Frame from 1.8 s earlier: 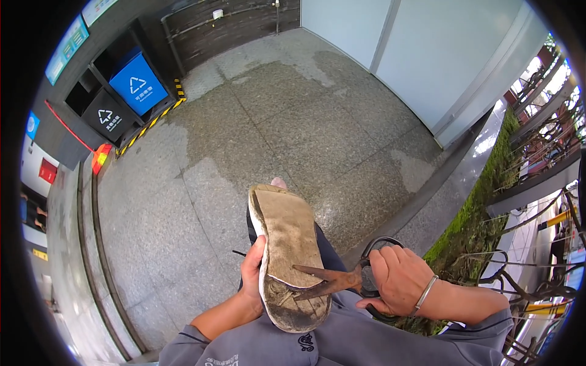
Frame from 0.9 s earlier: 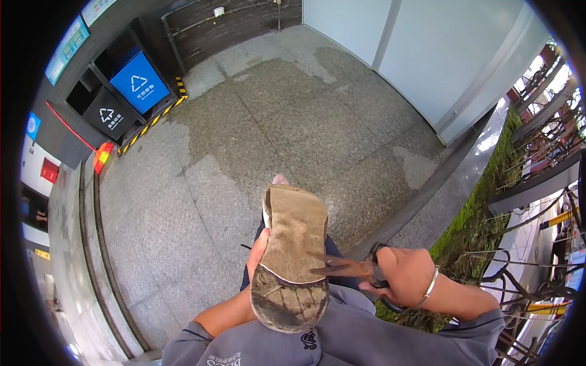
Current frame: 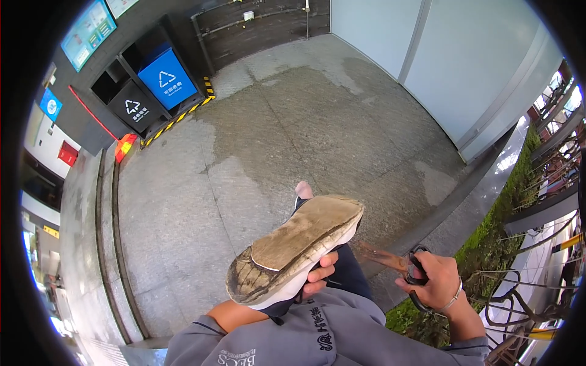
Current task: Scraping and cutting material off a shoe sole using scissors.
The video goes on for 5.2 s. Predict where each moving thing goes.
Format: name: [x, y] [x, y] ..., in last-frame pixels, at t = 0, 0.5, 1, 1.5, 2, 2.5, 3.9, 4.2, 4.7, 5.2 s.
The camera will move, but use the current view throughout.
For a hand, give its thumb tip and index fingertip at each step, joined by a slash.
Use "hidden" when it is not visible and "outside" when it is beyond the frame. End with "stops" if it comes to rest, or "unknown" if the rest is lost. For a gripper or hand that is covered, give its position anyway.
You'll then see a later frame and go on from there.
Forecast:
black sneaker with tan sole patch: [295, 252] [300, 232] [309, 233] [310, 236] [306, 232] [310, 232] [324, 246] [322, 237] [311, 229] [303, 229]
rusty black-handled scissors: [403, 265] [385, 255] [399, 243] [416, 243] [380, 274] [362, 288] [384, 272] [381, 269] [433, 253] [427, 257]
left hand: [280, 226]/[331, 237] [267, 210]/[328, 222] [273, 214]/[313, 210] [284, 221]/[312, 216] [306, 240]/[311, 223] [308, 230]/[320, 222] [314, 227]/[339, 233] [314, 228]/[334, 228] [272, 222]/[322, 214] [262, 231]/[320, 217]
right hand: [397, 285]/[413, 264] [370, 267]/[366, 257] [371, 257]/[376, 249] [386, 256]/[393, 249] [371, 282]/[370, 268] [368, 290]/[352, 261] [371, 279]/[375, 269] [374, 279]/[359, 261] [412, 261]/[417, 249] [412, 260]/[415, 252]

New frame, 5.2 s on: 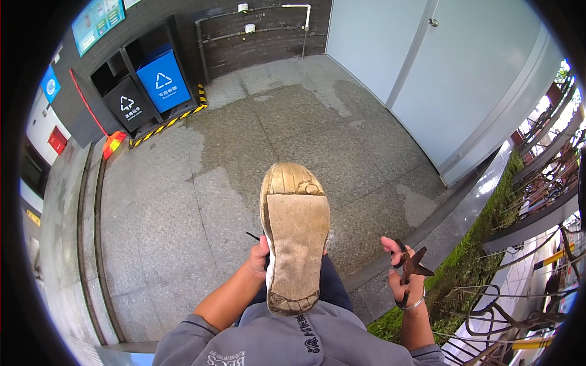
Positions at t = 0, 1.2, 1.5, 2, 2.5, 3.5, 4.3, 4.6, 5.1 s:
black sneaker with tan sole patch: [295, 238] [290, 238] [297, 241] [297, 240] [294, 232] [293, 226] [287, 220] [286, 223] [263, 235]
rusty black-handled scissors: [408, 267] [388, 275] [377, 271] [355, 277] [353, 281] [374, 278] [375, 268] [386, 263] [388, 265]
left hand: [258, 237]/[310, 228] [259, 213]/[304, 215] [265, 217]/[302, 221] [268, 219]/[302, 223] [271, 221]/[299, 221] [276, 225]/[293, 221] [278, 221]/[284, 208] [263, 216]/[285, 214] [260, 229]/[286, 229]
right hand: [394, 271]/[397, 263] [376, 278]/[382, 259] [359, 293]/[378, 263] [344, 301]/[370, 280] [348, 304]/[370, 283] [354, 293]/[369, 273] [360, 282]/[377, 271] [374, 277]/[380, 264] [377, 279]/[381, 266]

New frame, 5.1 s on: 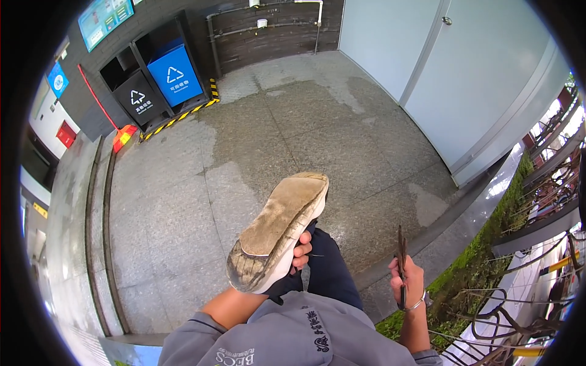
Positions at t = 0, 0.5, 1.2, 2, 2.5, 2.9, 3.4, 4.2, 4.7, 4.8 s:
black sneaker with tan sole patch: [279, 231] [279, 232] [289, 230] [289, 222] [270, 224] [251, 218] [280, 221] [314, 239] stops
rusty black-handled scissors: [402, 265] [399, 266] [359, 289] [389, 272] [403, 264] [399, 285] [395, 294] [404, 293] stops
left hand: [276, 225]/[302, 226] [280, 223]/[302, 231] [265, 210]/[299, 208] [261, 204]/[290, 200] [249, 207]/[272, 201] [238, 205]/[258, 200] [265, 207]/[286, 205] [288, 220]/[311, 221] [287, 224]/[311, 224] [288, 226]/[308, 223]
right hand: [391, 279]/[395, 266] [387, 280]/[393, 268] [351, 306]/[373, 287] [384, 294]/[378, 289] [394, 271]/[399, 272] [394, 293]/[403, 291] [391, 303]/[398, 299] [345, 280]/[369, 248] [330, 290]/[364, 244] [328, 289]/[367, 243]

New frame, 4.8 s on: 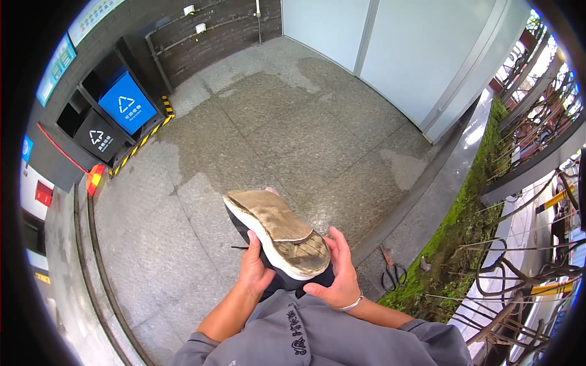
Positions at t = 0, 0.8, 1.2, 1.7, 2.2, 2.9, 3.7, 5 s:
black sneaker with tan sole patch: [277, 238] [285, 234] [289, 227] [317, 199] [291, 232] [266, 255] [204, 236] [181, 266]
left hand: [248, 231]/[271, 222] [259, 235]/[291, 223] [258, 245]/[281, 220] [277, 240]/[293, 250] [285, 236]/[306, 232] [269, 237]/[302, 236] [191, 222]/[210, 205] [161, 260]/[171, 244]
right hand: [301, 288]/[332, 230] [297, 280]/[350, 229] [313, 273]/[351, 219] [367, 239]/[352, 215] [332, 287]/[354, 220] [309, 305]/[336, 233] [334, 257]/[350, 221] [341, 248]/[346, 230]

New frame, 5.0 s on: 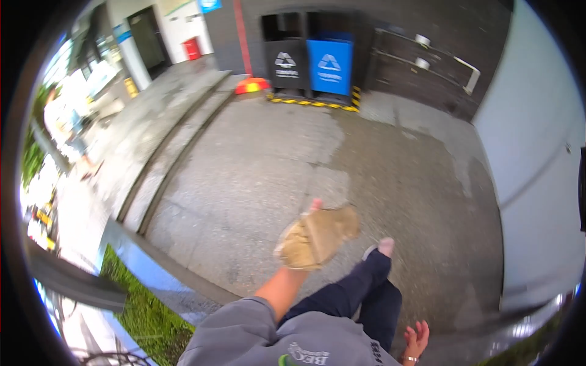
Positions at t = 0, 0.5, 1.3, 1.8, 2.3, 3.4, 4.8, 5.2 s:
black sneaker with tan sole patch: [317, 236] [297, 262] [307, 248] [385, 233] [408, 244] [389, 246] [351, 235] [349, 240]
left hand: [307, 217]/[325, 215] [300, 250]/[291, 250] [292, 232]/[294, 233] [375, 218]/[375, 212] [400, 227]/[403, 224] [374, 242]/[380, 237] [338, 229]/[339, 224] [332, 245]/[332, 241]
right hand: [412, 331]/[424, 322] [414, 326]/[424, 316] [395, 346]/[403, 340] [395, 343]/[399, 339] [392, 345]/[395, 341] [394, 348]/[396, 347] [389, 344]/[391, 342] [394, 347]/[395, 344]

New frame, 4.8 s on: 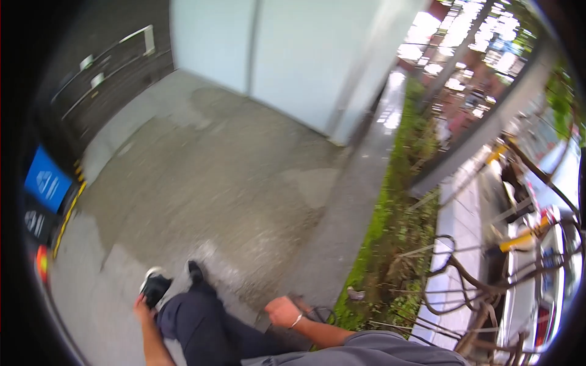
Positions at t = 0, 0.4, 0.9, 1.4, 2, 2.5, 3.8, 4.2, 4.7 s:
black sneaker with tan sole patch: [154, 287] [160, 290] [157, 305] [165, 307] [174, 307] [182, 307] [202, 325] stops
left hand: [145, 297]/[141, 292] [160, 308]/[157, 306] [161, 318]/[161, 322] [158, 314]/[165, 319] [154, 308]/[156, 307] [159, 334]/[158, 334] [198, 343]/[199, 344] [191, 336]/[192, 335] [195, 336]/[194, 335]
right hand: [272, 314]/[270, 311] [277, 312]/[273, 309] [277, 312]/[275, 310] [279, 312]/[277, 309] [278, 310]/[275, 308] [275, 305]/[270, 300] [206, 310]/[202, 304] stops

